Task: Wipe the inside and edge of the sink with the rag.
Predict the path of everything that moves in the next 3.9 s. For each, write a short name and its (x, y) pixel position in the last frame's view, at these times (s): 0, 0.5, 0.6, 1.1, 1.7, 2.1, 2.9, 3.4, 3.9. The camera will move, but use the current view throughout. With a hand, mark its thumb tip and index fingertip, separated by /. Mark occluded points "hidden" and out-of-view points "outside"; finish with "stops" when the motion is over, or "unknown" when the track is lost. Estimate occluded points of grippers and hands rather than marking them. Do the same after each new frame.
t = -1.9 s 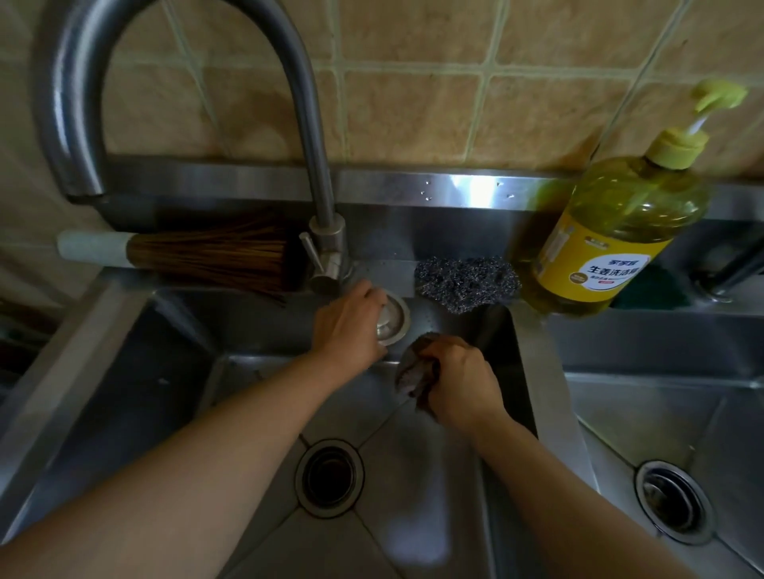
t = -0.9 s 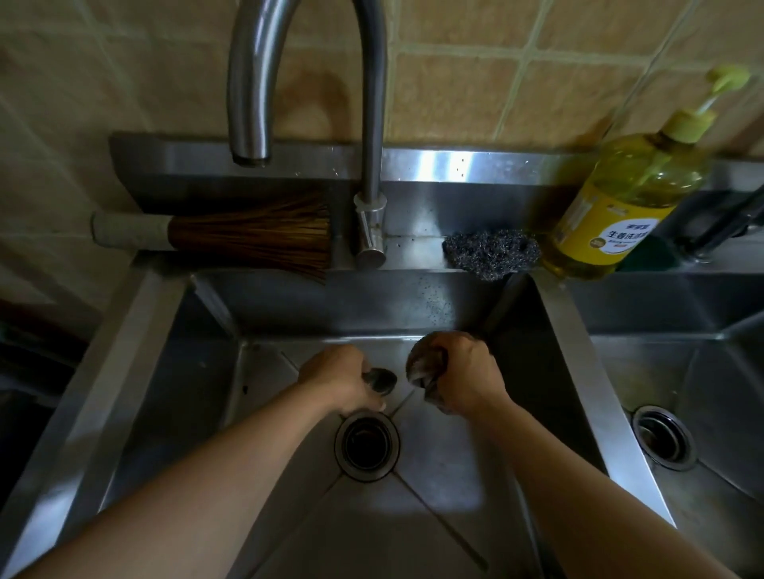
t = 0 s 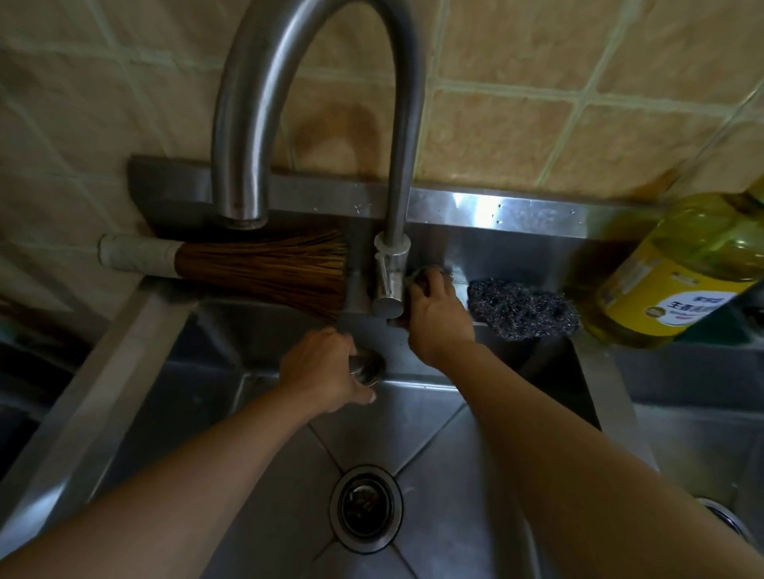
round metal drain stopper: (361, 367) (368, 375) (368, 377) (407, 374) (417, 358) (454, 354) (484, 334) (484, 343) (471, 307)
gray-brown rag: (420, 293) (436, 329) (433, 353) (474, 352) (428, 298) (492, 305) (523, 308) (555, 354) (522, 378)
steel wool scrubber: (522, 309) (532, 328) (532, 340) (470, 489) stops
left hand: (378, 395)/(356, 351) (386, 405)/(361, 358) (387, 408)/(362, 360) (425, 408)/(403, 359) (431, 389)/(411, 341) (467, 388)/(448, 342) (494, 367)/(478, 322) (493, 380)/(477, 332) (474, 341)/(463, 291)
right hand: (400, 324)/(411, 286) (443, 345)/(447, 314) (439, 367)/(443, 337) (486, 377)/(474, 330) (436, 322)/(419, 278) (500, 330)/(491, 292) (528, 317)/(553, 289) (569, 352)/(568, 340) (535, 390)/(529, 357)

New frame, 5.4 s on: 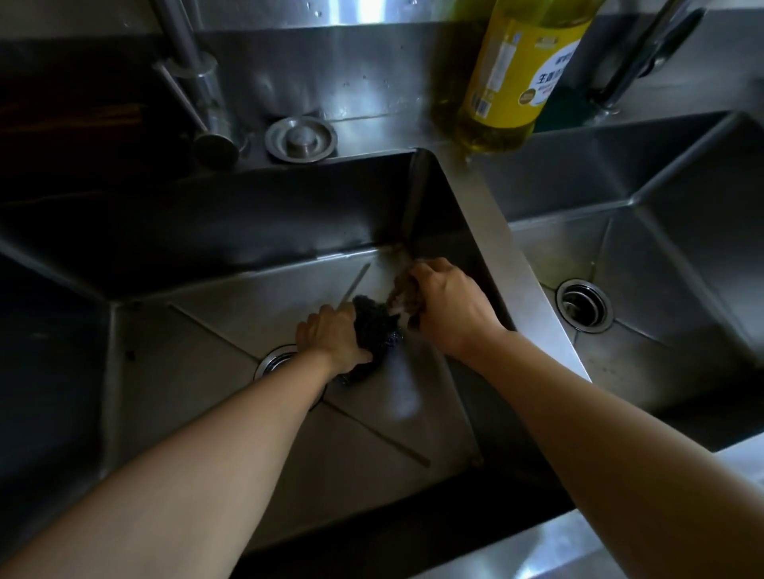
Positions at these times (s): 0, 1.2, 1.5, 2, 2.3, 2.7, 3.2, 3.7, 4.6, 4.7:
gray-brown rag: (407, 298) (404, 291) (412, 248) (433, 164) (434, 159) (443, 162) (457, 166) (506, 153) (600, 90) (599, 99)
steel wool scrubber: (370, 334) (370, 329) (351, 281) (369, 124) (378, 116) (391, 122) (392, 124) (410, 110) hidden hidden
left hand: (372, 356)/(350, 311) (341, 330)/(345, 315) (309, 289)/(329, 271) (317, 136)/(341, 107) (328, 108)/(336, 95) (382, 145)/(369, 103) (368, 150)/(371, 101) (431, 127)/(414, 52) outside outside
right hand: (410, 313)/(405, 270) (410, 308)/(404, 265) (418, 262)/(409, 221) (445, 175)/(437, 127) (440, 169)/(434, 124) (445, 172)/(440, 126) (465, 175)/(459, 139) (514, 171)/(505, 121) (607, 106)/(599, 66) (608, 113)/(599, 72)

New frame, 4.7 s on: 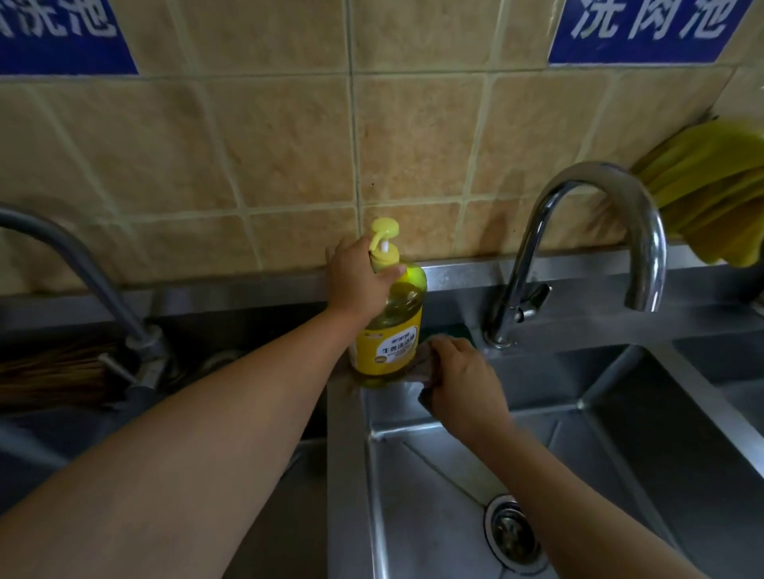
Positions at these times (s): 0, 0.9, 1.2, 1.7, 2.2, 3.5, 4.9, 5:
gray-brown rag: (423, 372) (499, 420) (589, 440) (757, 443) outside outside outside outside
yellow dish soap pump bottle: (387, 322) (402, 366) (471, 388) (615, 416) (698, 404) (703, 292) (709, 286) (710, 297)
left hand: (403, 263)/(378, 252) (439, 308)/(416, 291) (535, 339)/(510, 316) (743, 375)/(701, 353) outside outside outside outside/(747, 306)
right hand: (429, 385)/(425, 351) (499, 438)/(497, 392) (584, 457)/(594, 401) outside/(761, 411) outside outside outside outside

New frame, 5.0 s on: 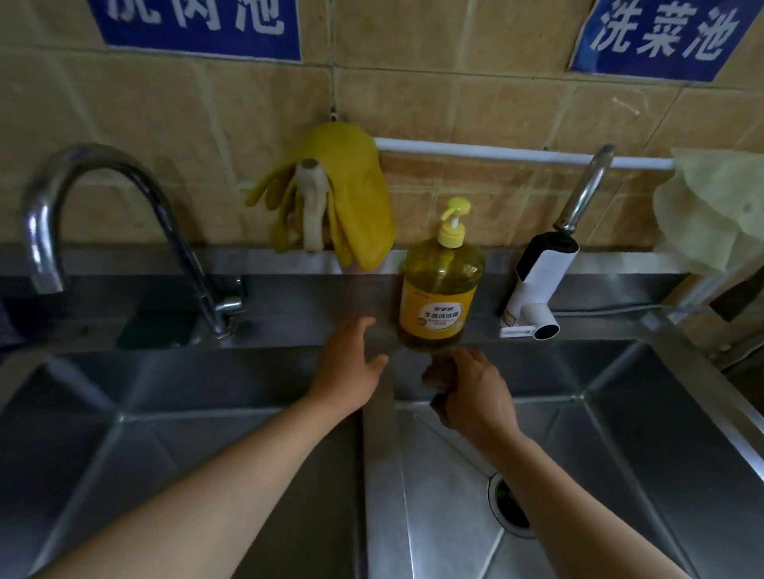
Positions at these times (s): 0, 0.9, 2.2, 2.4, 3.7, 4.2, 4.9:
gray-brown rag: (439, 380) (147, 388) (110, 371) (85, 364) (39, 336) (126, 338) (156, 334)
green scouring pad: (158, 328) (158, 328) (55, 383) (28, 380) (10, 390) (54, 381) (87, 373)
left hand: (387, 349)/(374, 312) (80, 377)/(89, 344) outside outside outside (23, 359)/(31, 357) (56, 353)/(67, 349)
right hand: (438, 399)/(430, 363) (142, 408)/(150, 364) (106, 388)/(109, 347) (81, 386)/(84, 349) (45, 349)/(29, 332) (125, 350)/(142, 329) (146, 338)/(186, 316)

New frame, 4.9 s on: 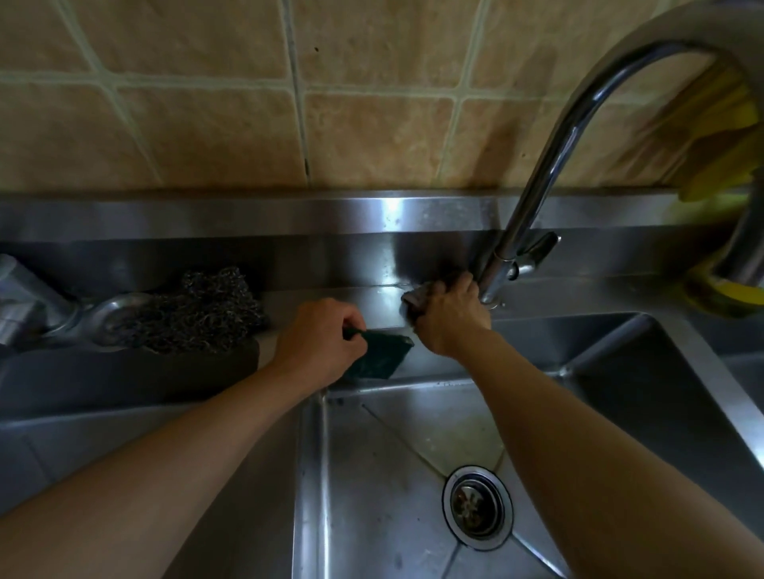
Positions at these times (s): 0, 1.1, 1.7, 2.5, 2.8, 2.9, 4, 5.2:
gray-brown rag: (419, 302) (457, 340) (466, 342) (536, 347) (619, 303) (606, 305) (435, 301) (421, 349)
green scouring pad: (376, 355) (408, 371) (418, 373) (493, 371) (540, 350) (538, 351) (394, 355) (370, 371)
left hand: (358, 334)/(366, 329) (394, 342)/(401, 337) (405, 345)/(413, 344) (479, 340)/(487, 339) (524, 329)/(530, 324) (522, 330)/(526, 325) (373, 335)/(382, 332) (348, 345)/(359, 343)
right hand: (418, 309)/(447, 280) (465, 341)/(454, 317) (472, 349)/(457, 322) (537, 352)/(518, 337) (618, 323)/(614, 282) (601, 323)/(602, 283) (440, 315)/(441, 277) (433, 354)/(412, 338)

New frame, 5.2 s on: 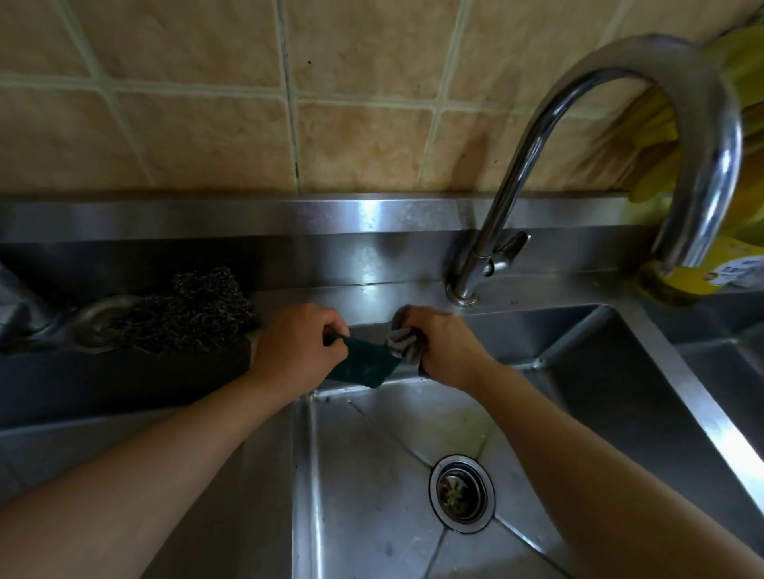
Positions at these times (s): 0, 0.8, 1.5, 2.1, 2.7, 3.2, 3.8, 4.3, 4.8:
gray-brown rag: (407, 340) (300, 319) (317, 333) (408, 379) (449, 368) (442, 442) (415, 533) stops
green scouring pad: (361, 362) (276, 378) (268, 387) (343, 331) (417, 300) (417, 358) (404, 440) (473, 422) (532, 427)
left hand: (339, 338)/(350, 336) (248, 354)/(256, 351) (235, 368)/(244, 363) (310, 313)/(318, 308) (386, 293)/(393, 288) (392, 343)/(398, 341) (371, 418)/(377, 413) (452, 388)/(444, 400) (512, 428)/(518, 412)
right hand: (418, 345)/(397, 332) (316, 319)/(301, 292) (328, 367)/(306, 339) (423, 390)/(395, 372) (454, 379)/(436, 352) (455, 419)/(445, 414) (425, 494)/(425, 470) (494, 418)/(508, 428) (532, 416)/(557, 412)

